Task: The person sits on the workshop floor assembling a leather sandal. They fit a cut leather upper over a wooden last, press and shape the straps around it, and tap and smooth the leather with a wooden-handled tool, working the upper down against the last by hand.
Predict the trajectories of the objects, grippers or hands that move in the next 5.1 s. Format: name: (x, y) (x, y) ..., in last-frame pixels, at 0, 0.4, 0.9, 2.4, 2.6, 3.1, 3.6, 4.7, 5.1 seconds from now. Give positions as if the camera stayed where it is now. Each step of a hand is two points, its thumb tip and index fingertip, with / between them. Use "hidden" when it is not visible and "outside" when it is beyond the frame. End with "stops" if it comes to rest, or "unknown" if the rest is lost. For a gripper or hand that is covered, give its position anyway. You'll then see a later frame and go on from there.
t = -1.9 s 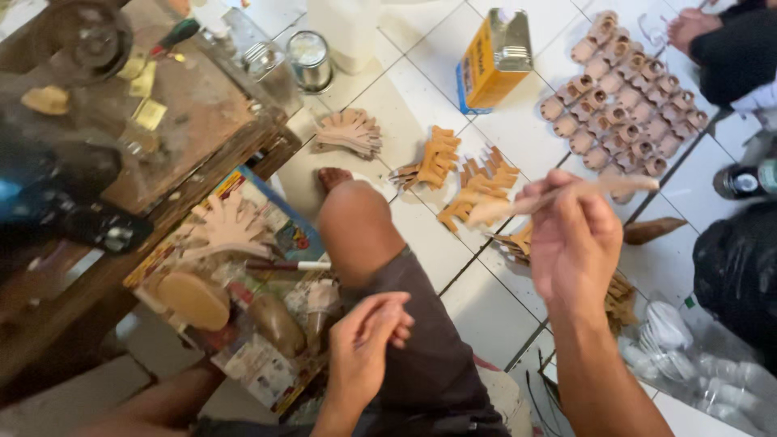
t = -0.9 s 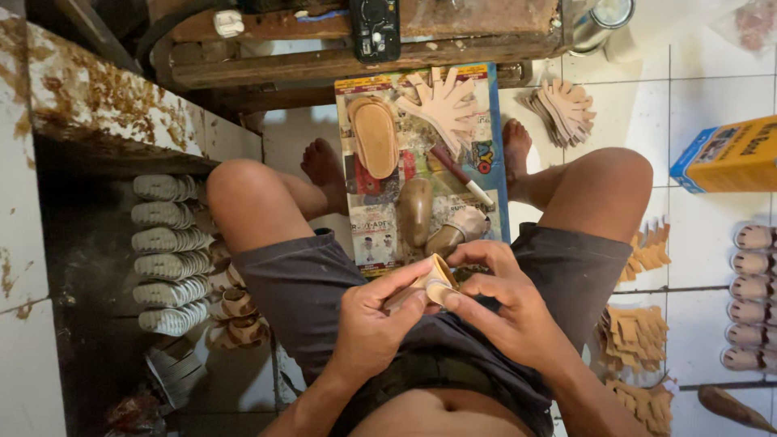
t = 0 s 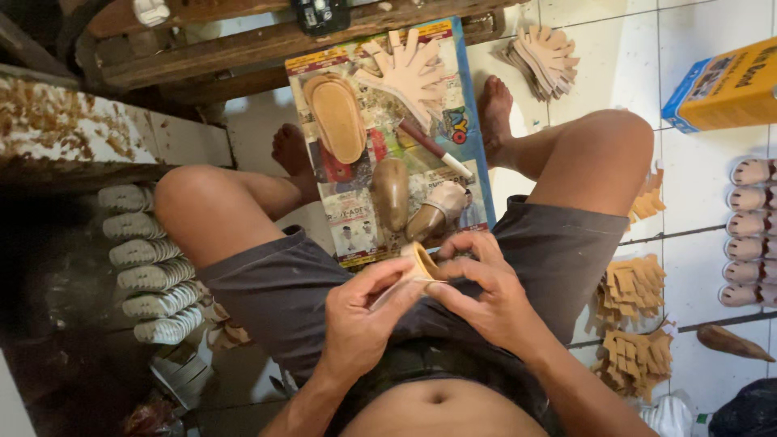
tan leather heel strap: (418, 266) (604, 234) (497, 243) (430, 232) (425, 227) (419, 244) (413, 240) (339, 208) (267, 215)
wooden last with pale leather sandal upper: (439, 209) (452, 206) (413, 179) (402, 211) (398, 220) (391, 235) (385, 238) (385, 178) (295, 230)
left hand: (415, 292)/(413, 262) (464, 217)/(459, 170) (420, 174)/(416, 154) (382, 227)/(384, 195) (409, 251)/(384, 210) (405, 271)/(375, 223) (392, 262)/(372, 216) (359, 239)/(336, 225) (280, 233)/(272, 226)
right hand: (437, 291)/(444, 279) (581, 270)/(583, 251) (508, 273)/(521, 255) (444, 247)/(456, 203) (435, 268)/(449, 224) (428, 285)/(440, 240) (418, 280)/(433, 238) (412, 234)/(421, 206) (288, 236)/(277, 224)

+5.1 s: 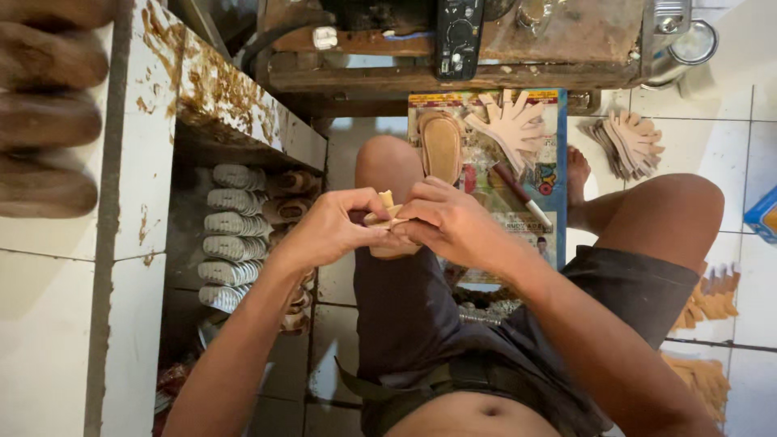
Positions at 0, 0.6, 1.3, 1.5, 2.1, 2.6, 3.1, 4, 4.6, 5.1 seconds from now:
tan leather heel strap: (387, 215) (396, 219) (410, 250) (411, 252) (416, 261) (416, 264) (449, 237) (461, 270) (415, 241) (417, 253)
wooden last with pale leather sandal upper: (395, 237) (401, 238) (417, 251) (425, 254) (436, 265) (442, 263) (453, 220) (464, 246) (436, 246) (428, 256)
left hand: (390, 234)/(383, 226) (397, 233)/(389, 225) (404, 282)/(401, 243) (401, 287)/(398, 268) (405, 288)/(395, 274) (405, 293)/(389, 282) (399, 257)/(446, 256) (424, 262)/(471, 265) (415, 268)/(402, 255) (413, 278)/(403, 261)
right hand: (402, 236)/(398, 224) (409, 226)/(412, 218) (410, 275)/(417, 215) (410, 282)/(420, 245) (421, 244)/(418, 234) (447, 259)/(424, 226) (445, 178)/(435, 190) (460, 223)/(467, 216) (425, 231)/(415, 211) (442, 263)/(417, 243)

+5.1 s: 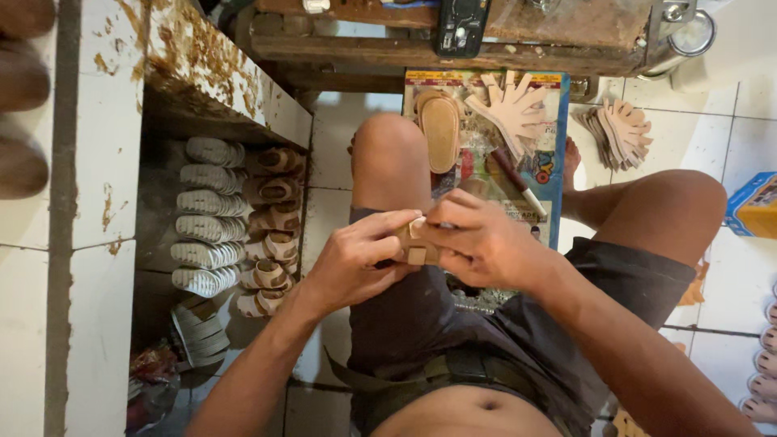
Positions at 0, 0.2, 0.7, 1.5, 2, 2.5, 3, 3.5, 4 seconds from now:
tan leather heel strap: (416, 242) (419, 242) (425, 233) (450, 237) (432, 223) (408, 230) (399, 227) (389, 225) (380, 223)
wooden last with pale leather sandal upper: (427, 245) (427, 246) (437, 236) (457, 193) (436, 185) (406, 196) (415, 205) (418, 200) (375, 190)
dark red rod tool with white tip: (518, 183) (518, 183) (518, 183) (518, 183) (518, 183) (518, 183) (518, 183) (509, 193) (503, 197)
left hand: (410, 267)/(401, 250) (411, 263)/(397, 253) (420, 256)/(404, 236) (448, 232)/(438, 177) (419, 196)/(420, 163) (388, 186)/(400, 166) (425, 206)/(416, 186) (416, 223)/(412, 174) (345, 171)/(373, 147)
right hand: (442, 252)/(417, 231) (445, 248)/(419, 219) (455, 211)/(449, 170) (466, 223)/(457, 185) (455, 177)/(452, 141) (429, 178)/(414, 148) (442, 207)/(428, 180) (462, 172)/(448, 147) (506, 233)/(511, 225)

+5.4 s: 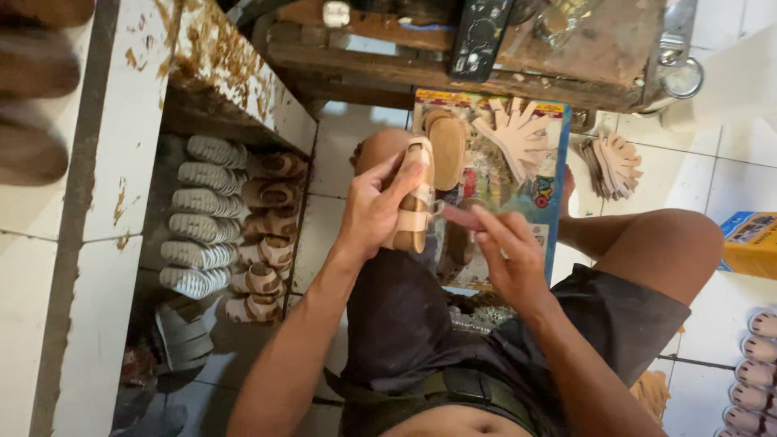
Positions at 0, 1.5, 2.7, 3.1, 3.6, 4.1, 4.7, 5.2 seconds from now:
tan leather heel strap: (410, 223) (401, 246) hidden hidden hidden hidden hidden (460, 203)
wooden last with pale leather sandal upper: (410, 197) (404, 201) (419, 190) (419, 188) (431, 186) (423, 203) (429, 218) (488, 239)
dark red rod tool with white tip: (467, 220) (510, 201) (475, 206) (473, 192) (441, 208) (465, 201) (460, 214) (502, 161)
left hand: (418, 170)/(423, 153) (427, 219)/(418, 150) (434, 227)/(441, 152) (435, 221)/(447, 161) (437, 229)/(449, 165) (438, 236)/(449, 173) (440, 241)/(456, 183) (495, 240)/(476, 177)
right hand: (470, 235)/(467, 205) (511, 217)/(510, 189) (478, 218)/(476, 189) (481, 209)/(477, 178) (468, 221)/(466, 192) (474, 218)/(472, 189) (476, 229)/(473, 202) (475, 201)/(469, 182)

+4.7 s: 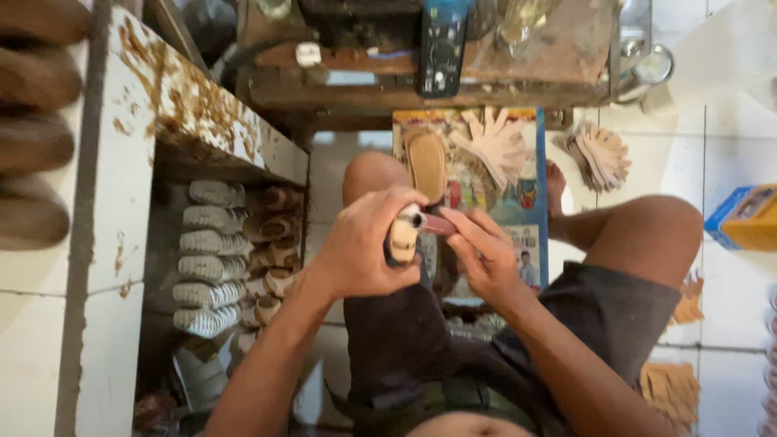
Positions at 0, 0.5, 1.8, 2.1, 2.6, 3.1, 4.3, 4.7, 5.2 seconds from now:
tan leather heel strap: hidden (436, 217) (385, 191) (366, 182) (379, 188) (383, 195) (386, 203) (386, 206) (243, 249)
wooden last with pale leather sandal upper: (404, 234) (467, 248) (399, 228) (378, 210) (384, 212) (388, 224) (390, 230) (390, 234) (247, 245)
dark red rod tool with white tip: (442, 226) (478, 171) (458, 254) (440, 230) (410, 253) (413, 234) (443, 202) (464, 207) (493, 222)
left hand: (418, 255)/(423, 200) (463, 248)/(441, 191) (386, 198)/(405, 195) (368, 188)/(348, 165) (385, 191)/(356, 164) (382, 196)/(367, 168) (381, 204)/(373, 177) (382, 211)/(370, 179) (256, 253)/(250, 227)
right hand: (457, 239)/(451, 213) (455, 212)/(448, 194) (477, 262)/(470, 237) (457, 249)/(450, 222) (445, 257)/(434, 233) (438, 243)/(427, 218) (454, 215)/(446, 188) (473, 215)/(470, 194) (493, 226)/(499, 218)

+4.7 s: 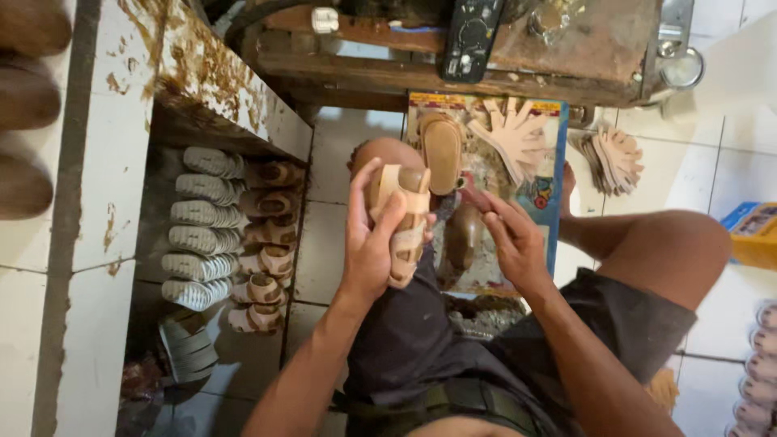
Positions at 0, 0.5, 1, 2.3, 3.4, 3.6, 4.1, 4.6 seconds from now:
tan leather heel strap: (402, 194) (242, 224) hidden hidden hidden hidden hidden hidden
wooden last with pale leather sandal upper: (403, 225) (246, 221) (266, 236) hidden hidden hidden hidden hidden
dark red rod tool with white tip: (481, 202) (503, 217) (505, 223) (541, 243) stops
bare wooden shoe last: (460, 240) (460, 240) (460, 240) (496, 209) (527, 231) (526, 230) (455, 187) (528, 167)
tan oval insole: (443, 154) (443, 154) (443, 154) (439, 152) (498, 179) (496, 179) hidden hidden
pale fringed leather upper cutout: (510, 136) (510, 136) (510, 136) (510, 136) (510, 136) (510, 136) (510, 136) (523, 125)
left hand: (397, 200)/(386, 164) (255, 230)/(250, 202) (272, 232)/(279, 208) (443, 126)/(451, 136) (546, 295)/(500, 178) (542, 292)/(497, 175) (469, 216)/(432, 158) (548, 191)/(514, 135)
right hand: (488, 210)/(486, 187) (504, 221)/(510, 213) (506, 227)/(510, 218) (495, 206)/(494, 184) (519, 274)/(557, 245) (518, 271)/(556, 243) (497, 179)/(519, 154) (527, 138)/(519, 130)

